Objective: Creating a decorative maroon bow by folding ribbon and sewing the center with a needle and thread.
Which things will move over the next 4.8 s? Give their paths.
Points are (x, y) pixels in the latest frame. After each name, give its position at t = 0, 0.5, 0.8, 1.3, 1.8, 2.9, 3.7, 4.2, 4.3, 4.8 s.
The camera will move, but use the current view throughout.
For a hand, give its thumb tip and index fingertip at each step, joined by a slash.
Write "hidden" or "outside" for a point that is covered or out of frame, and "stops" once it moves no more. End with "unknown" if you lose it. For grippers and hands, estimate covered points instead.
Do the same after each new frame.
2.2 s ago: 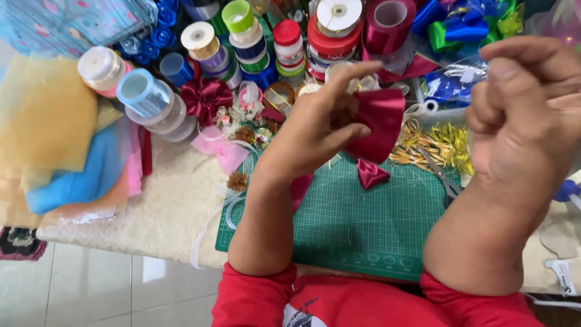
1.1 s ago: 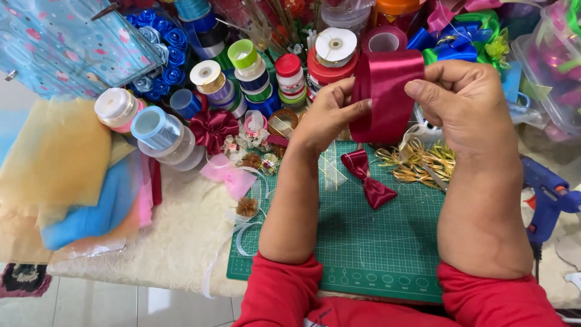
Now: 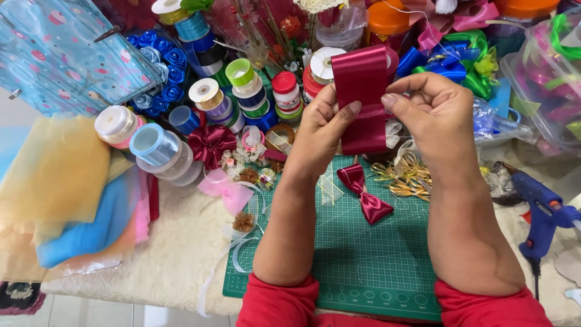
wide maroon satin ribbon loop: (362, 102) (361, 106) (361, 108) (363, 108) (369, 104) (351, 106) (343, 113) stops
sewing needle with white thread: hidden hidden hidden hidden hidden (382, 101) (366, 114) stops
left hand: (357, 104)/(364, 80) (357, 106)/(363, 81) (356, 108)/(365, 82) (358, 113)/(365, 88) (355, 112)/(354, 92) (363, 108)/(359, 86) (352, 114)/(351, 97) stops
right hand: (383, 97)/(387, 89) (380, 103)/(384, 95) (379, 107)/(385, 97) (379, 107)/(383, 102) (386, 103)/(390, 94) (396, 98)/(384, 99) (368, 121)/(364, 111) (367, 120)/(368, 111) stops

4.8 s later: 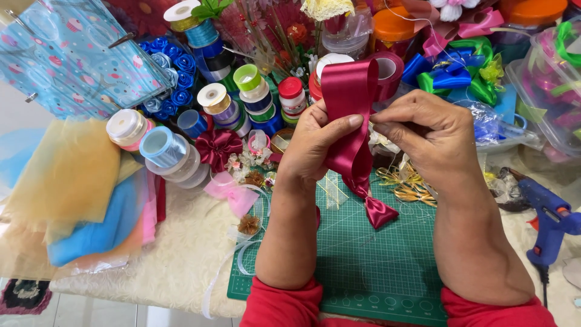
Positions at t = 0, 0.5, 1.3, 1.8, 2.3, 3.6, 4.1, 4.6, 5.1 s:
wide maroon satin ribbon loop: (350, 116) (351, 117) (351, 118) (351, 118) (359, 117) (337, 109) (341, 115) stops
sewing needle with white thread: (371, 119) (373, 119) (373, 121) (373, 120) (377, 119) (466, 115) (371, 115) (366, 119) (366, 119)
left hand: (359, 119)/(357, 104) (360, 119)/(360, 104) (360, 120)/(360, 103) (360, 120)/(358, 105) (369, 121)/(367, 101) (350, 111)/(342, 86) (352, 117)/(348, 101) (354, 120)/(353, 106) (355, 121)/(355, 104)
right hand: (373, 124)/(374, 117) (372, 125)/(374, 117) (374, 124)/(375, 118) (375, 124)/(374, 118) (376, 123)/(378, 117) (545, 88)/(541, 87) (378, 119)/(377, 112) (371, 127)/(370, 114) (372, 128)/(371, 116)

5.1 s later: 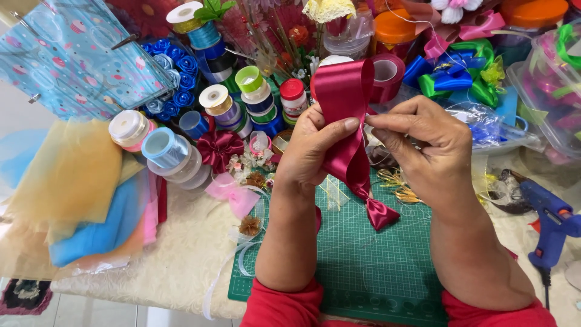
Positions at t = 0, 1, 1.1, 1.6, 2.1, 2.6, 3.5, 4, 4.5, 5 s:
wide maroon satin ribbon loop: (345, 119) (358, 116) (361, 116) (337, 107) (343, 112) (355, 113) (363, 113) (373, 114) (370, 114) (365, 112)
sewing needle with white thread: (367, 121) (374, 119) (375, 119) (463, 112) (371, 119) (372, 124) (372, 125) (373, 123) stops
left hand: (355, 122)/(356, 106) (368, 119)/(359, 95) (373, 120)/(364, 95) (349, 108)/(338, 83) (354, 113)/(345, 88) (359, 116)/(353, 92) (360, 121)/(356, 102) (360, 123)/(361, 96) (361, 124)/(354, 89) (357, 116)/(340, 80)
right hand: (373, 130)/(371, 118) (375, 121)/(378, 112) (379, 114)/(381, 114) (529, 98)/(528, 94) (376, 124)/(375, 115) (373, 133)/(373, 113) (372, 129)/(372, 119) (373, 125)/(368, 104) (372, 120)/(379, 126) (384, 125)/(376, 121)

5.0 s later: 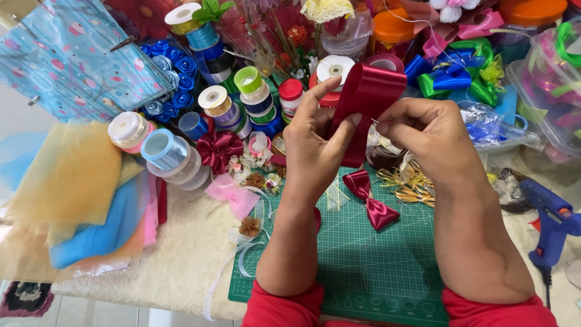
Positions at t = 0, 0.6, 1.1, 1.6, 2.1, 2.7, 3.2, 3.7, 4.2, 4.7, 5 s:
left hand: (357, 116)/(339, 80) (361, 119)/(351, 86) (356, 115)/(344, 79) (356, 116)/(344, 81) (364, 121)/(352, 81) (366, 119)/(357, 84) (366, 118)/(354, 84) (359, 117)/(344, 79) stops
right hand: (384, 125)/(376, 121) (377, 125)/(376, 117) (375, 134)/(377, 131) (378, 130)/(378, 126) (383, 125)/(379, 122) (377, 122)/(374, 118) (376, 120)/(378, 124) (371, 126)/(366, 111) (373, 134)/(368, 122) (378, 136)/(371, 127) (379, 136)/(374, 128)

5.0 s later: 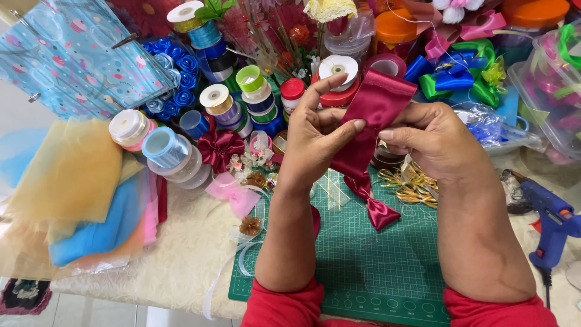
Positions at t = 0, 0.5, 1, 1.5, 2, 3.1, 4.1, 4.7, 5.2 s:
left hand: (362, 123)/(346, 78) (361, 123)/(347, 80) (368, 124)/(355, 83) (361, 120)/(341, 77) (369, 124)/(361, 81) (365, 118)/(346, 77) stops
right hand: (382, 135)/(377, 128) (384, 138)/(375, 126) (380, 136)/(374, 119) (379, 132)/(374, 119) (379, 128)/(373, 113) (379, 133)/(385, 132) (378, 127)/(378, 119) (379, 131)/(381, 114) (378, 132)/(380, 120)

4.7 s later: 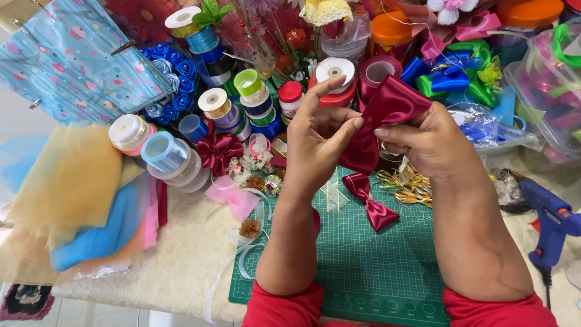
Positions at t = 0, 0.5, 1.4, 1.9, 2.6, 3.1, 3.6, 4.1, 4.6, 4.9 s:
wide maroon satin ribbon loop: (373, 124) (373, 125) (374, 125) (375, 125) (374, 122) (376, 121) (379, 113) stops
left hand: (360, 119)/(343, 80) (361, 123)/(345, 80) (362, 127)/(343, 77) (363, 129)/(346, 78) (362, 129)/(340, 77) (361, 125)/(333, 75) (366, 119)/(336, 75) (363, 120)/(328, 71) (368, 121)/(339, 75) (367, 119)/(330, 70)

